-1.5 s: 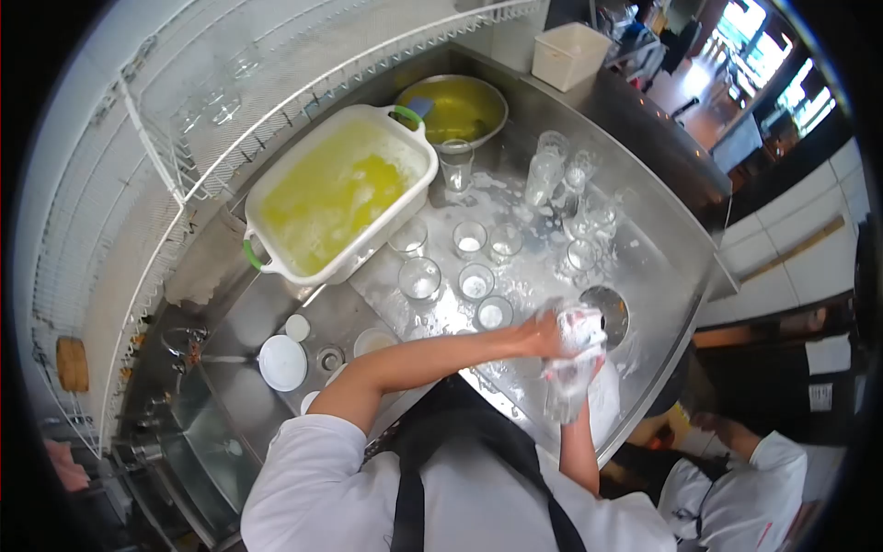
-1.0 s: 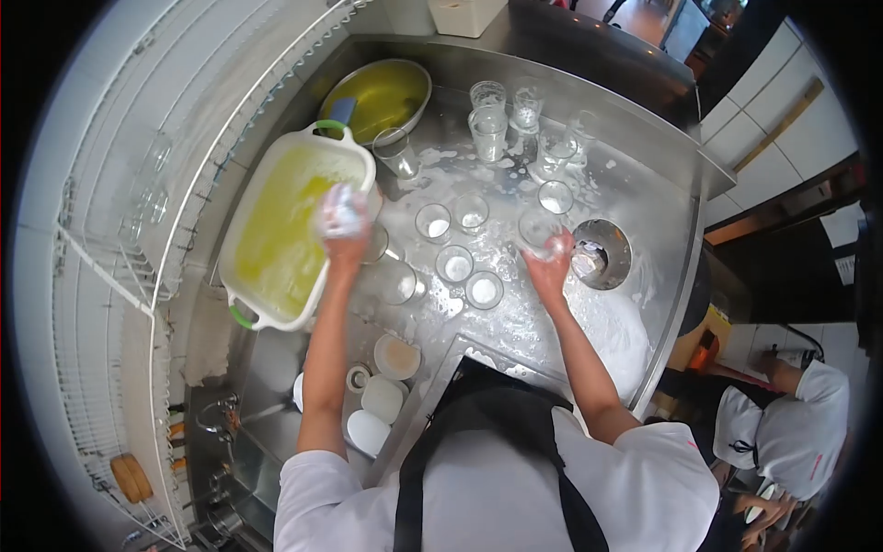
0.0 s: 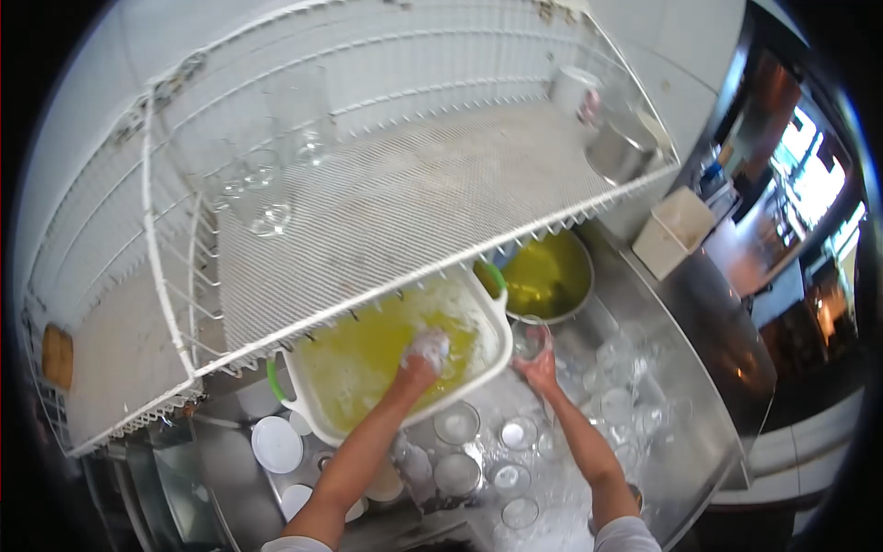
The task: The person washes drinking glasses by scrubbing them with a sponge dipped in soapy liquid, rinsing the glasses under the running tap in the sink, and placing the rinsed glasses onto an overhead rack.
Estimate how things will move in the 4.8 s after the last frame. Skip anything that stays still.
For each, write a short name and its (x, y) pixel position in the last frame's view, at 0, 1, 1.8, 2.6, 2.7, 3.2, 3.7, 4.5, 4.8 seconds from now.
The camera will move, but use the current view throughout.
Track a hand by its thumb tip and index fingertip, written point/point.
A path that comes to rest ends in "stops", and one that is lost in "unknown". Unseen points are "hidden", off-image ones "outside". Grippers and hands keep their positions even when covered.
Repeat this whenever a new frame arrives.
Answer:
blue soapy sponge: (430, 348) outside (516, 467) (529, 539) (508, 521) (393, 320) (359, 296) stops
clear drinking glass: (530, 341) outside outside (585, 549) outside (577, 518) (580, 493) stops
bunch of four clear glasses: (521, 469) (521, 469) (521, 469) (521, 469) (521, 469) (521, 469) (526, 469) (525, 488) outside
left hand: (439, 354)/(446, 339) outside outside outside outside (465, 429)/(450, 418) (528, 489)/(544, 463) (517, 493)/(524, 487) outside
right hand: (509, 360)/(540, 326) outside outside outside/(588, 542) outside/(587, 543) (557, 526)/(588, 524) (564, 538)/(594, 526) (540, 531)/(514, 521) outside/(487, 546)

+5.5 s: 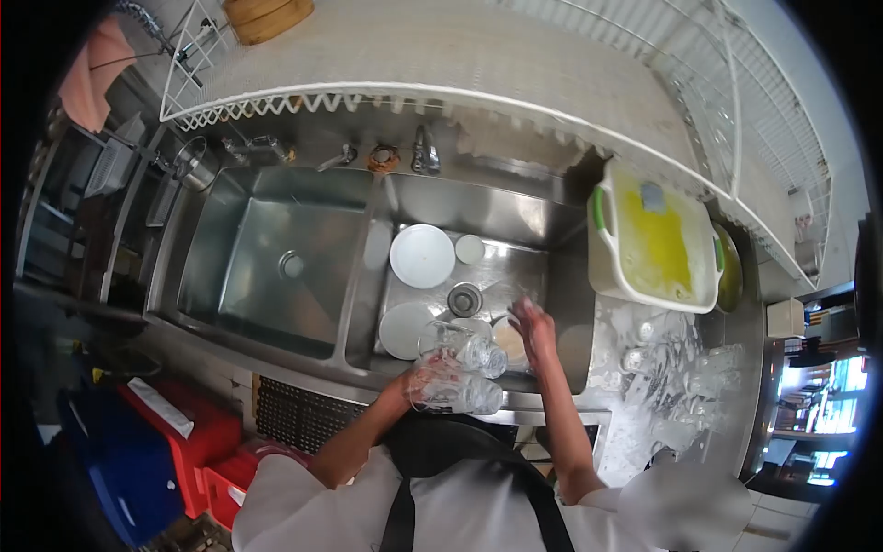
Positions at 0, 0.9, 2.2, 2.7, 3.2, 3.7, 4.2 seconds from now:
bunch of four clear glasses: (458, 367) (410, 313) (440, 234) (452, 226) (439, 232) (460, 253) (446, 237)
left hand: (438, 357)/(455, 360) (399, 316)/(410, 315) (430, 236)/(435, 232) (452, 217)/(458, 218) (434, 240)/(440, 232) (451, 264)/(456, 266) (451, 226)/(456, 224)
right hand: (527, 302)/(519, 299) (447, 201)/(441, 202) (462, 222)/(442, 214) (473, 224)/(455, 209) (465, 225)/(444, 219) (469, 242)/(452, 229) (480, 226)/(475, 232)

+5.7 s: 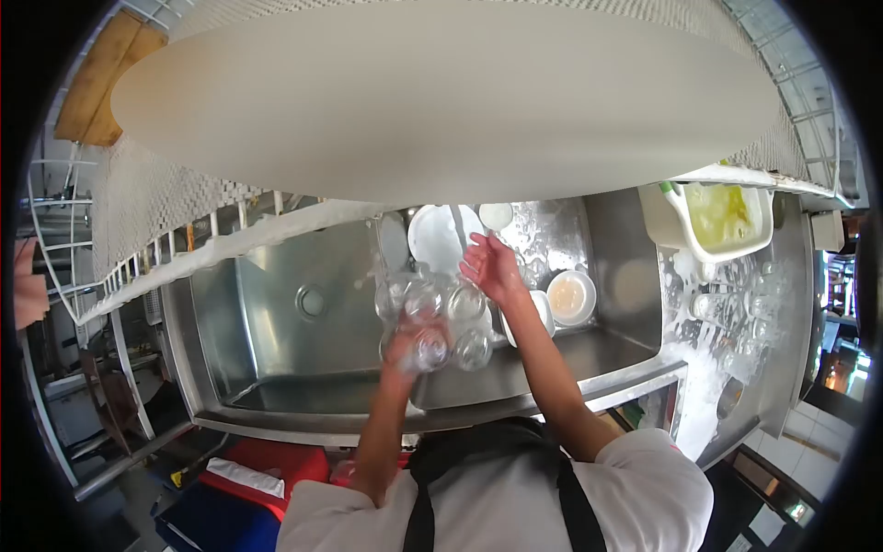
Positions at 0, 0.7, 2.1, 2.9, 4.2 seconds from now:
bunch of four clear glasses: (432, 322) (297, 342) hidden (825, 130) hidden
clear drinking glass: hidden hidden (783, 379) (773, 364) hidden
left hand: (412, 319)/(431, 312) (337, 330)/(334, 319) unknown
right hand: (492, 231)/(473, 237) (548, 334)/(543, 342) (726, 442)/(722, 432) (769, 361)/(759, 369) (523, 310)/(526, 307)

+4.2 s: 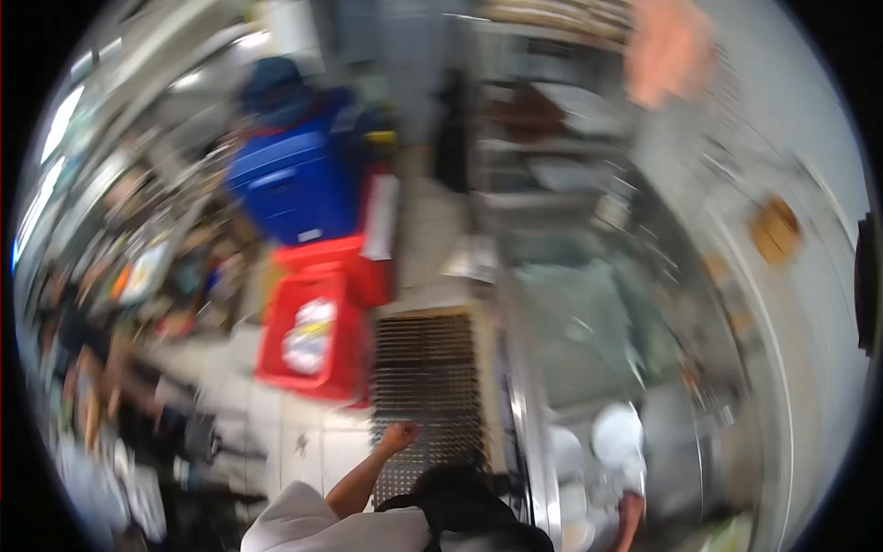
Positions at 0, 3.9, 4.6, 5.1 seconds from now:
clear drinking glass: hidden hidden (689, 435) (657, 446)
left hand: (416, 432)/(415, 428) (357, 462)/(359, 466) (385, 452)/(385, 454) (381, 456)/(378, 452)
right hand: (625, 490)/(622, 492) (642, 355)/(640, 353) (686, 431)/(687, 429) (657, 442)/(663, 436)

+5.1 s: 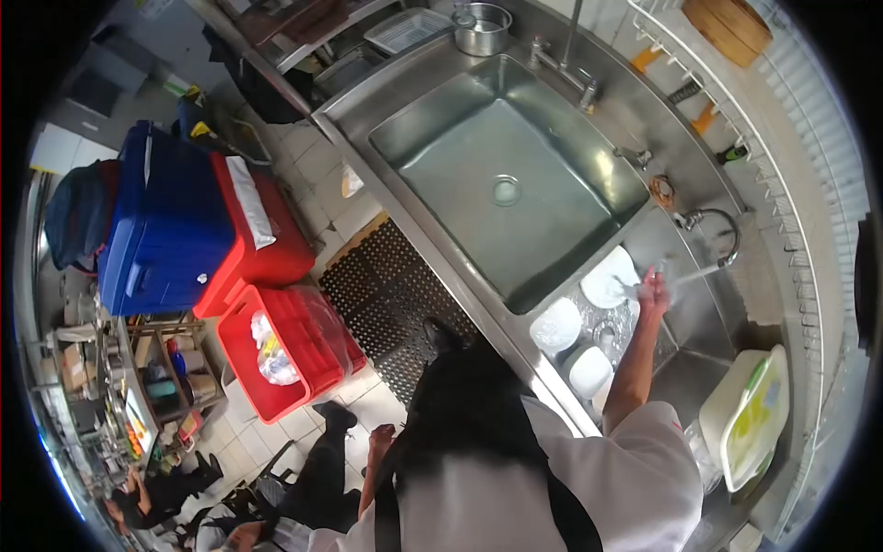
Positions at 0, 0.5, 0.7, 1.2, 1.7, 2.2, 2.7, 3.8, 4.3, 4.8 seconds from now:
clear drinking glass: (657, 286) hidden hidden hidden (629, 239) (528, 229) (592, 266) (809, 477) stops
left hand: (396, 430)/(392, 427) (384, 415)/(387, 414) (406, 447)/(410, 447) (405, 450)/(409, 450) (378, 407)/(379, 404) (390, 317)/(390, 312) (507, 238)/(509, 237) (692, 270)/(693, 270) (588, 379)/(583, 377) (691, 488)/(695, 485)
right hand: (655, 283)/(659, 273) (541, 174)/(543, 177) (451, 151)/(453, 152) (449, 170)/(447, 167) (632, 235)/(630, 223) (535, 220)/(525, 216) (595, 270)/(578, 241) unknown

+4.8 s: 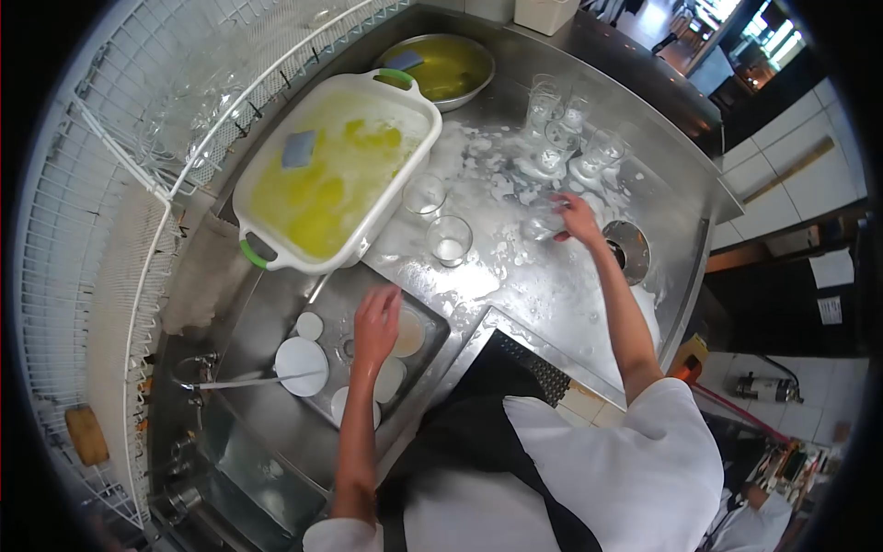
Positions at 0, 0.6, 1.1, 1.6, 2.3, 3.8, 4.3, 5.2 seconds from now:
clear drinking glass: (544, 218) (468, 201) (460, 212) (447, 239) hidden hidden hidden hidden
bunch of tall clear glasses: (437, 219) (434, 224) (438, 240) (429, 265) (289, 362) (284, 360) (294, 351) (266, 380)
left hand: (398, 300)/(395, 290) (448, 228)/(451, 213) (443, 240)/(448, 232) (431, 269)/(438, 259) (280, 378)/(281, 373) (275, 380)/(274, 370) (290, 370)/(291, 365) (242, 383)/(240, 381)
right hand: (559, 210)/(552, 200) (485, 192)/(478, 198) (492, 263)/(481, 283) (480, 246)/(465, 272) (291, 337)/(281, 356) (279, 333)/(294, 339) (277, 330)/(302, 323) (260, 355)/(255, 377)

